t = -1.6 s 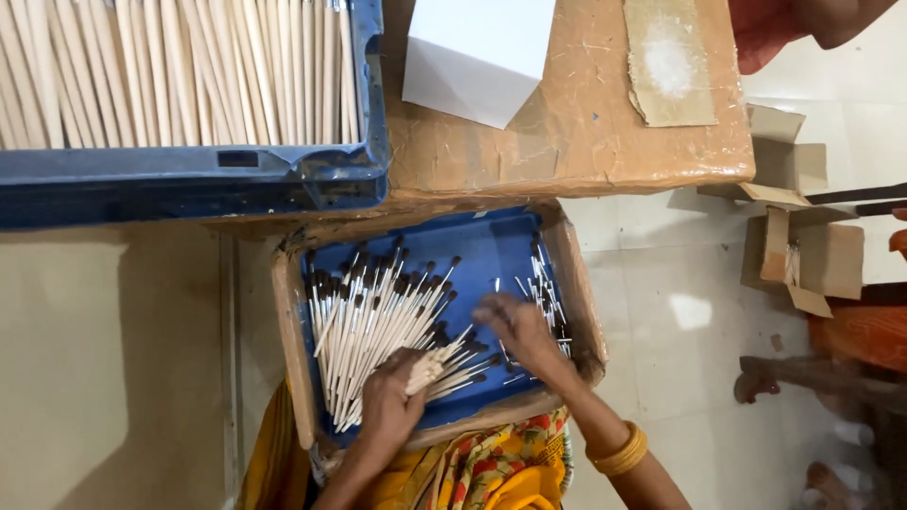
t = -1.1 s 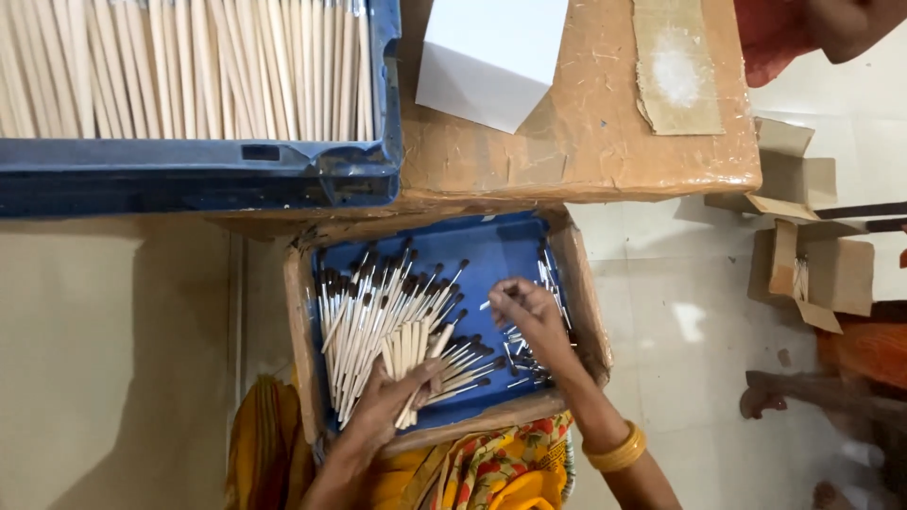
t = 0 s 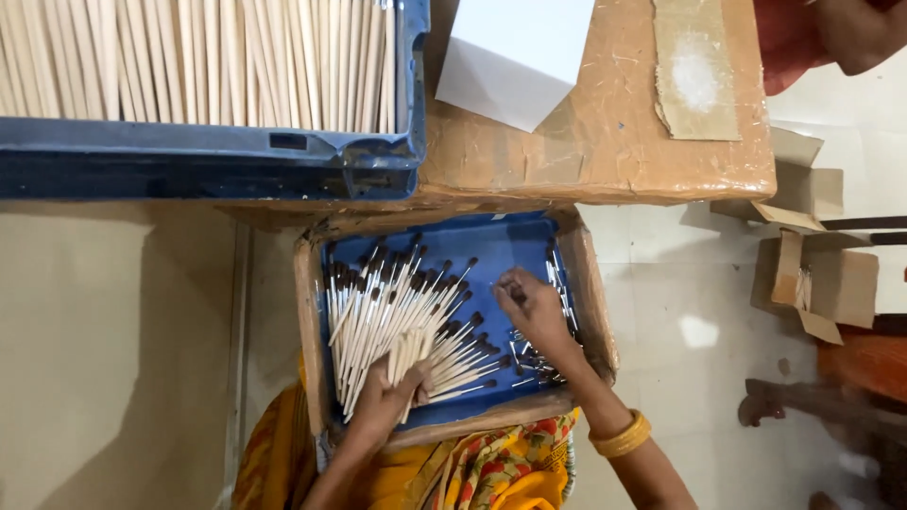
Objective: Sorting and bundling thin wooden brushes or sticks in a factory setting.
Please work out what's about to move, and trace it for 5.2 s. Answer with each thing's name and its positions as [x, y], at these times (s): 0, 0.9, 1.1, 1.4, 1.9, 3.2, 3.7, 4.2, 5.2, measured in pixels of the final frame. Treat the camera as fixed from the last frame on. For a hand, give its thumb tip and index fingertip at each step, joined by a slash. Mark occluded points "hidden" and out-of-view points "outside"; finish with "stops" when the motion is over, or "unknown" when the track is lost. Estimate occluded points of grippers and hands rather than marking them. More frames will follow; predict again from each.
bundle of wooden brush handles: [407, 361] [417, 366] [404, 365] [413, 356] [425, 353] [427, 358] [434, 355] [395, 368] [443, 354]
brush head with metal ferrule: hidden hidden [525, 261] [515, 269] [487, 324] hidden hidden hidden hidden
left hand: [426, 367]/[433, 350] [421, 373]/[421, 353] [414, 376]/[415, 367] [428, 362]/[432, 363] [453, 360]/[459, 351] [450, 356]/[463, 351] [460, 361]/[463, 354] [407, 375]/[407, 357] [446, 360]/[452, 351]
right hand: [497, 292]/[500, 287] [533, 276]/[544, 269] [539, 274]/[536, 261] [520, 276]/[522, 267] [491, 312]/[491, 318] [500, 309]/[495, 310] [488, 320]/[489, 323] [533, 260]/[531, 247] [479, 317]/[483, 319]

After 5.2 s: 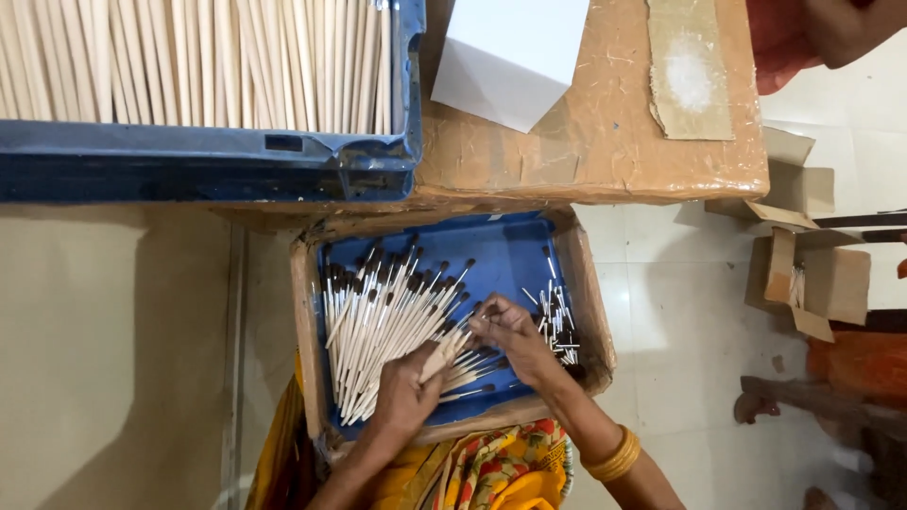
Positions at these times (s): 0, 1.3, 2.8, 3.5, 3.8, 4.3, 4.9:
bundle of wooden brush handles: [441, 357] [446, 369] [442, 361] [388, 366] [418, 361] [431, 353] [388, 357]
brush head with metal ferrule: hidden hidden hidden [513, 270] [475, 323] [472, 325] hidden
left hand: [444, 363]/[450, 354] [444, 370]/[451, 343] [437, 373]/[438, 347] [408, 365]/[416, 349] [437, 361]/[451, 355] [432, 367]/[435, 354] [406, 365]/[407, 343]
right hand: [477, 319]/[481, 321] [473, 320]/[477, 322] [468, 323]/[466, 327] [508, 274]/[511, 270] [483, 308]/[477, 312] [477, 322]/[473, 324] [526, 276]/[530, 269]

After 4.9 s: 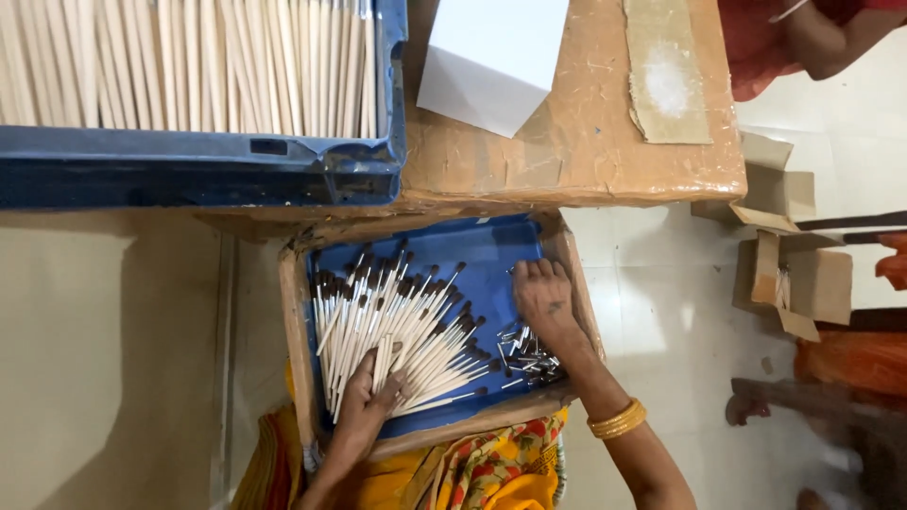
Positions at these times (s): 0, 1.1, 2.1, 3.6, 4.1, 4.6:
bundle of wooden brush handles: [384, 364] [391, 374] [425, 366] [423, 366] [473, 355] [447, 350]
pile of brush heads with metal ferrules: [529, 354] [529, 354] [529, 354] [529, 354] [539, 318] [537, 316]
left hand: [402, 371]/[403, 350] [402, 381]/[403, 363] [443, 369]/[447, 359] [451, 370]/[454, 361] [460, 372]/[467, 354] [441, 364]/[447, 346]
right hand: [520, 283]/[523, 276] [498, 289]/[504, 280] [470, 330]/[470, 334] [475, 327]/[476, 333] [512, 343]/[510, 337] [512, 299]/[515, 292]

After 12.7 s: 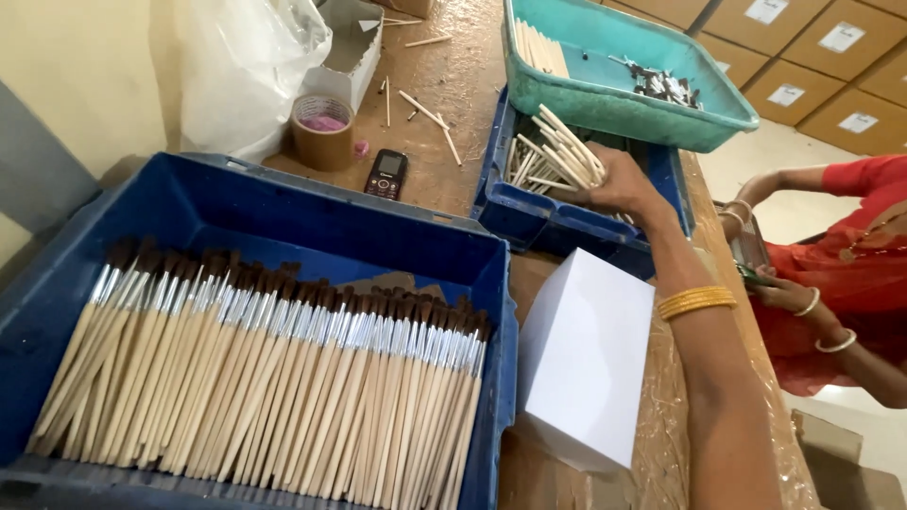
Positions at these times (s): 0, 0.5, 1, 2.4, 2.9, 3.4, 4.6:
bundle of wooden brush handles: [570, 153] [610, 96] [761, 120] [765, 378] [761, 376] [738, 367] [765, 445]
right hand: [574, 197]/[574, 164] [587, 133]/[603, 92] [752, 98]/[756, 90] [719, 385]/[718, 374] [720, 382]/[723, 364] [698, 383]/[720, 358] [728, 432]/[746, 409]

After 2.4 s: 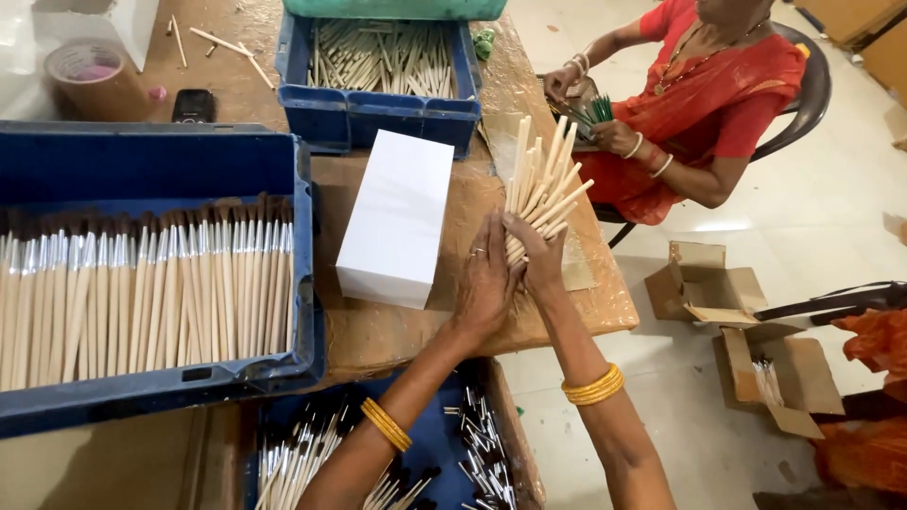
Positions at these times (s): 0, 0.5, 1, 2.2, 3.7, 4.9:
bundle of wooden brush handles: [539, 198] [536, 197] [514, 195] [569, 258] [427, 463] outside
pile of brush heads with metal ferrules: [485, 453] [485, 453] [485, 453] [485, 453] [485, 453] [449, 411]
left hand: [520, 259]/[492, 211] [511, 234]/[493, 190] [498, 245]/[484, 202] [504, 247]/[492, 219] [426, 493]/[422, 442] outside
right hand: [511, 217]/[512, 209] [510, 214]/[514, 199] [485, 218]/[501, 192] [538, 257]/[554, 235] [435, 505]/[413, 462] [472, 460]/[467, 439]

